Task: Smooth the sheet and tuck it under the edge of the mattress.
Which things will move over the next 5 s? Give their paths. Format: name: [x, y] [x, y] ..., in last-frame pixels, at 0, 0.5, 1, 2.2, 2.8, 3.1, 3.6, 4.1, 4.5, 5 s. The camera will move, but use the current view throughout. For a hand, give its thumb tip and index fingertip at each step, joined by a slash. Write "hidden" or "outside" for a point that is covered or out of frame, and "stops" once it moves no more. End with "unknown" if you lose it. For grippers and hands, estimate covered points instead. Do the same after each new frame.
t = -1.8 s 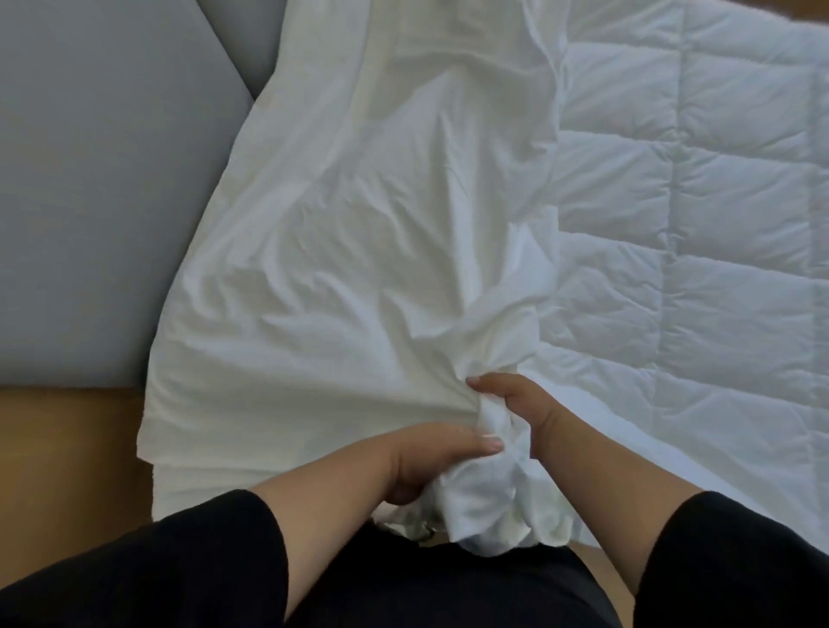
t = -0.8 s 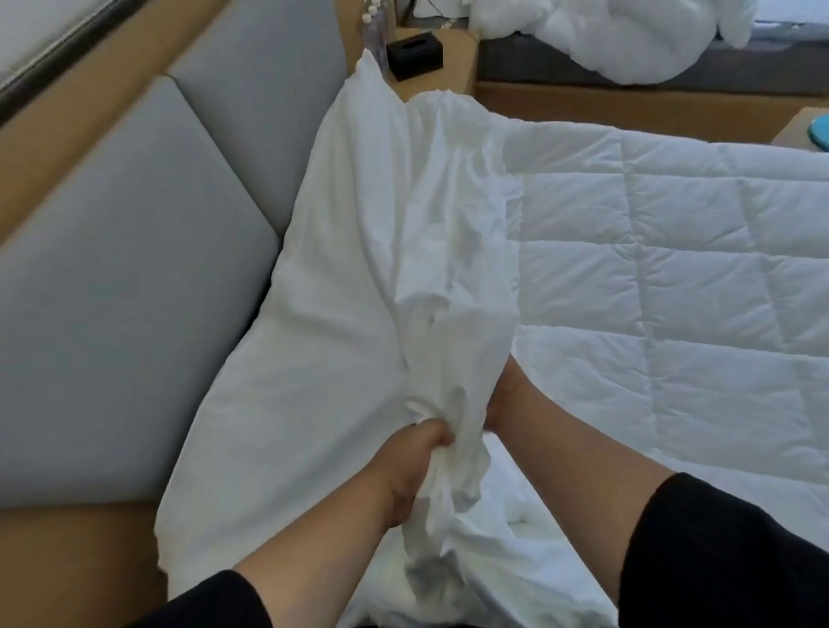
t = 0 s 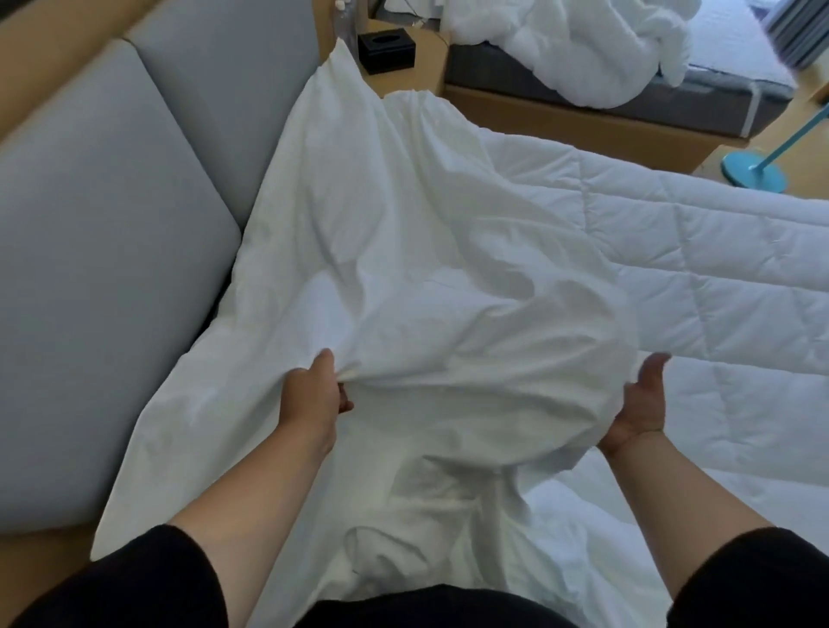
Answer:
white duvet cover: [389, 330] [454, 345] [444, 353] [446, 400] [410, 411] [400, 395] [402, 364] [434, 360] [466, 382] [546, 398]
left hand: [325, 355]/[334, 373] [397, 385]/[402, 397] [468, 524]/[454, 499] [417, 622]/[393, 540] [395, 518]/[391, 522] [353, 487]/[358, 493] [383, 428]/[370, 437] [447, 498]/[412, 466] [485, 558]/[462, 543] [631, 581]/[623, 556]
right hand: [638, 342]/[570, 331] [746, 399]/[754, 384] [588, 538]/[617, 519] [661, 474]/[656, 467] [650, 442]/[651, 440] [603, 437]/[611, 449] [422, 537]/[437, 477] [481, 600]/[495, 542] [555, 523]/[563, 519] [657, 578]/[687, 571]

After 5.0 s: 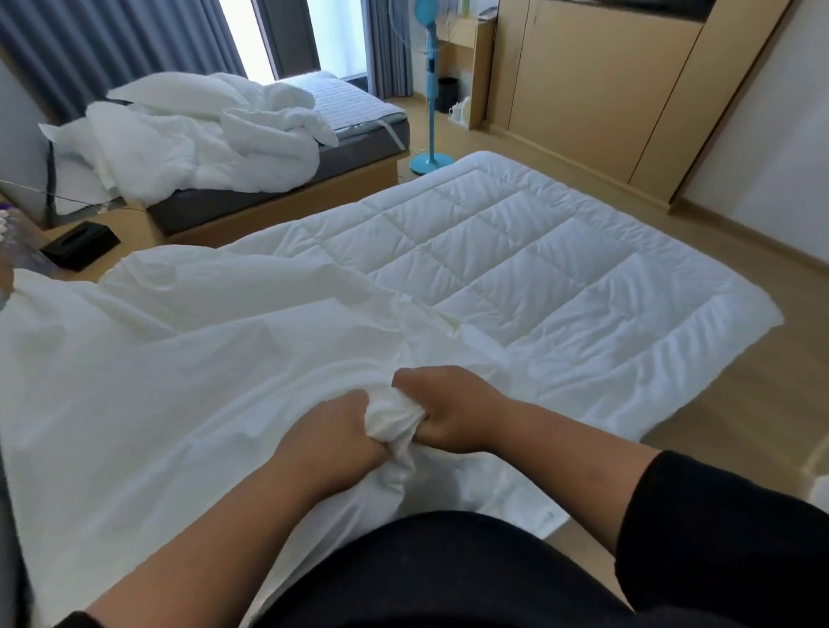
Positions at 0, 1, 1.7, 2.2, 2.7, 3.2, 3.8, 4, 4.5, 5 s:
white duvet cover: [246, 388] [309, 330] [317, 322] [373, 298] [391, 278] [375, 312] [411, 292] [432, 279] [453, 241] [449, 241]
white quilted duvet: [551, 278] [527, 261] [520, 243] [541, 236] [546, 251] [518, 248] [521, 233] [542, 231] [522, 222] [527, 220]
left hand: [386, 443]/[374, 434] [305, 358]/[293, 359] [305, 386]/[271, 354] [473, 312]/[469, 313] [524, 270]/[519, 275] [439, 326]/[425, 327] [547, 322]/[537, 285] [528, 299]/[526, 298] [529, 224]/[532, 226] [496, 230]/[480, 230]
right hand: [399, 428]/[402, 410] [493, 372]/[474, 370] [547, 312]/[543, 302] [545, 291]/[537, 271] [566, 336]/[567, 331] [583, 320]/[581, 318] [562, 296]/[555, 292] [572, 297]/[559, 286] [594, 287]/[574, 284] [588, 272]/[583, 276]

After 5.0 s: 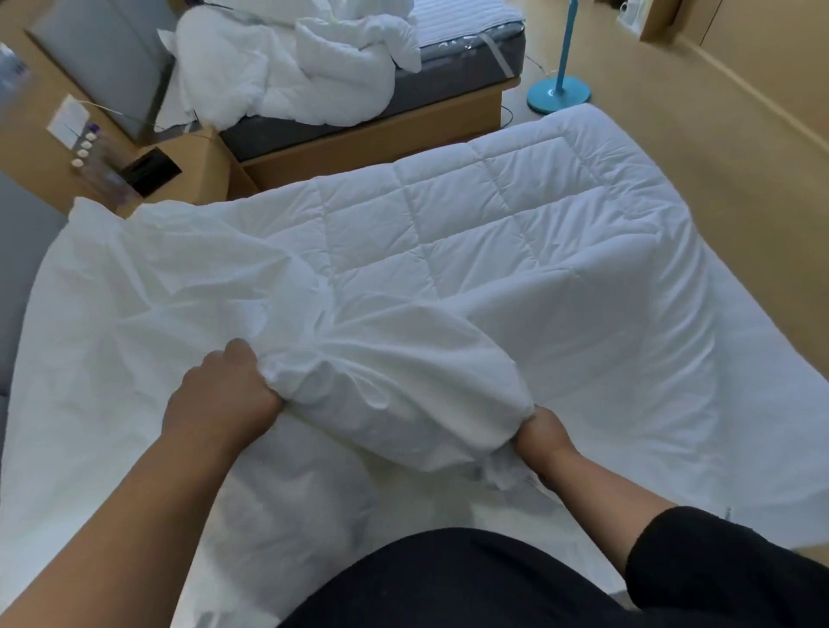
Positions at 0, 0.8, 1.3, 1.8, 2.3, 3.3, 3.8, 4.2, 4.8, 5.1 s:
white duvet cover: [240, 356] [293, 342] [273, 356] [215, 186] stops
white quilted duvet: [531, 265] [516, 253] [490, 249] [473, 232] stops
left hand: [270, 375]/[249, 369] [364, 338]/[370, 334] [319, 358]/[322, 352] [361, 429]/[360, 384] [517, 534]/[516, 504] outside outside outside outside outside
right hand: [504, 418]/[497, 421] [524, 443]/[530, 422] [548, 454]/[556, 453] [593, 495]/[604, 492] outside outside outside outside outside outside

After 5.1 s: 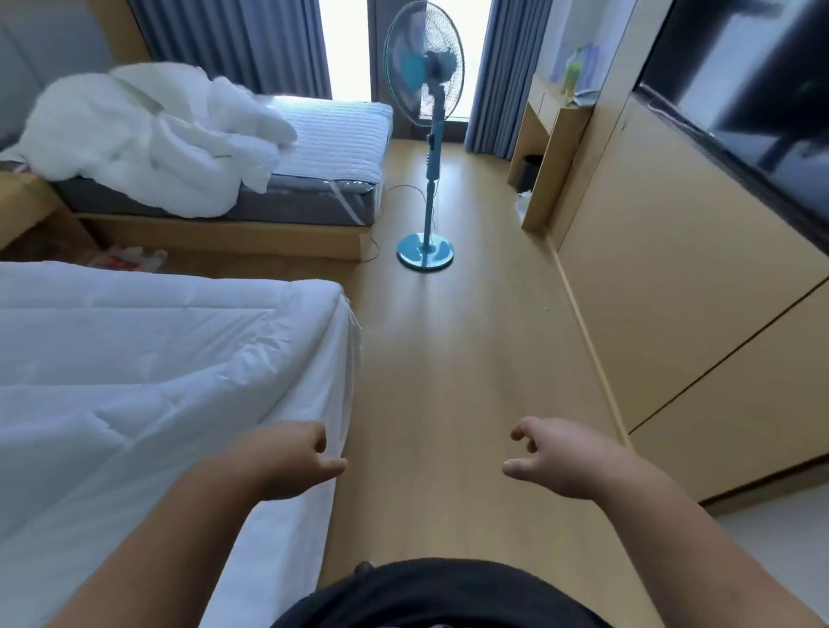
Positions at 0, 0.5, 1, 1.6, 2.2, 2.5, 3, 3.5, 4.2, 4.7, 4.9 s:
left hand: [349, 462]/[322, 452] [431, 267]/[414, 270] [400, 176]/[385, 187] [323, 121]/[312, 131] [247, 103]/[241, 115] [201, 113]/[195, 128] [90, 107]/[83, 120] outside outside outside outside
right hand: [499, 463]/[512, 432] [518, 276]/[523, 275] [469, 169]/[466, 168] [383, 123]/[382, 125] [284, 95]/[278, 101] [221, 101]/[214, 108] [138, 95]/[137, 104] outside outside outside outside

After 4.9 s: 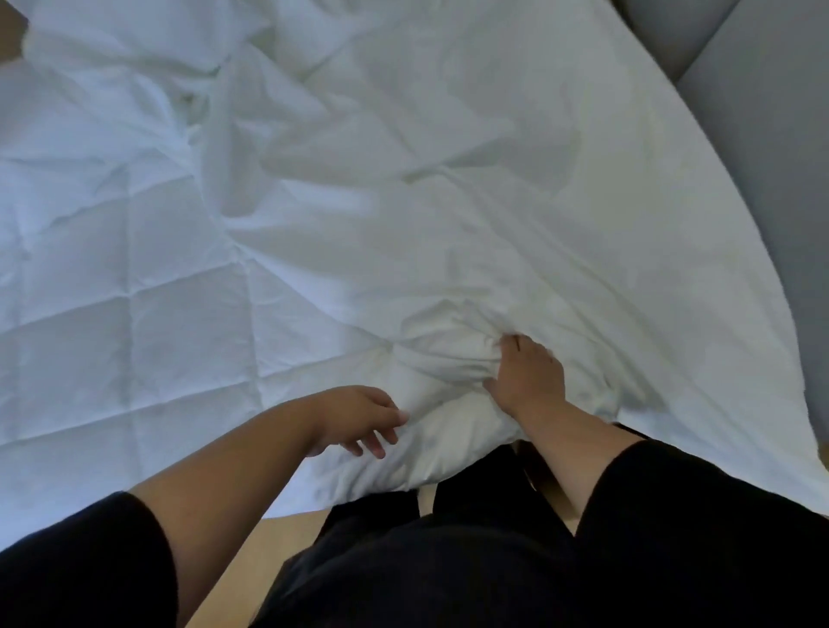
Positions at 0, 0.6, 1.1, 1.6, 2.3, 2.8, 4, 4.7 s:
white duvet cover: [453, 207] [465, 171] [484, 193] [450, 163] [368, 149] [375, 133] [360, 192] [340, 173]
white quilted duvet: [136, 330] [136, 330] [136, 330] [122, 309] [104, 344] [50, 386] [31, 394] outside
left hand: [404, 417]/[401, 427] [542, 326]/[556, 343] [516, 341]/[523, 337] [447, 374]/[445, 389] [299, 290]/[346, 307] [338, 325]/[342, 350] [194, 411]/[210, 407] [199, 460]/[201, 429]
right hand: [485, 380]/[507, 346] [551, 355]/[555, 364] [590, 386]/[597, 320] [755, 62]/[749, 39] outside outside [496, 242]/[425, 173] [323, 284]/[316, 258]

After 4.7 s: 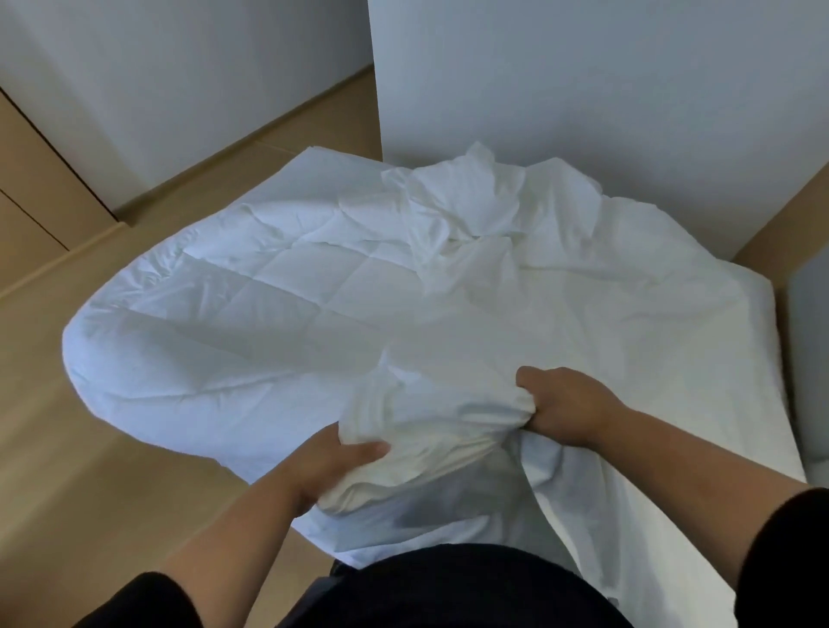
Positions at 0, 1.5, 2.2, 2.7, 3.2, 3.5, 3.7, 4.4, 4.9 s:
white duvet cover: [557, 356] [430, 362] [347, 310] [332, 310] [341, 314] [345, 308] [297, 295] [248, 256] [244, 273]
white quilted duvet: [246, 324] [152, 329] [38, 281] [86, 289] [122, 313] [132, 308] [85, 295] [52, 258] [120, 276]
left hand: [393, 452]/[387, 434] [257, 359]/[276, 362] [198, 400]/[233, 398] [184, 336]/[211, 339] [236, 367]/[272, 405] [218, 351]/[238, 343] [141, 302]/[174, 295] [126, 310]/[147, 336] unknown
right hand: [516, 410]/[523, 393] [524, 429]/[543, 391] [294, 344]/[307, 327] [376, 242]/[396, 226] [378, 240]/[382, 227] [386, 269]/[396, 255] [337, 299]/[352, 239] [179, 314]/[199, 278] [239, 175]/[272, 166]

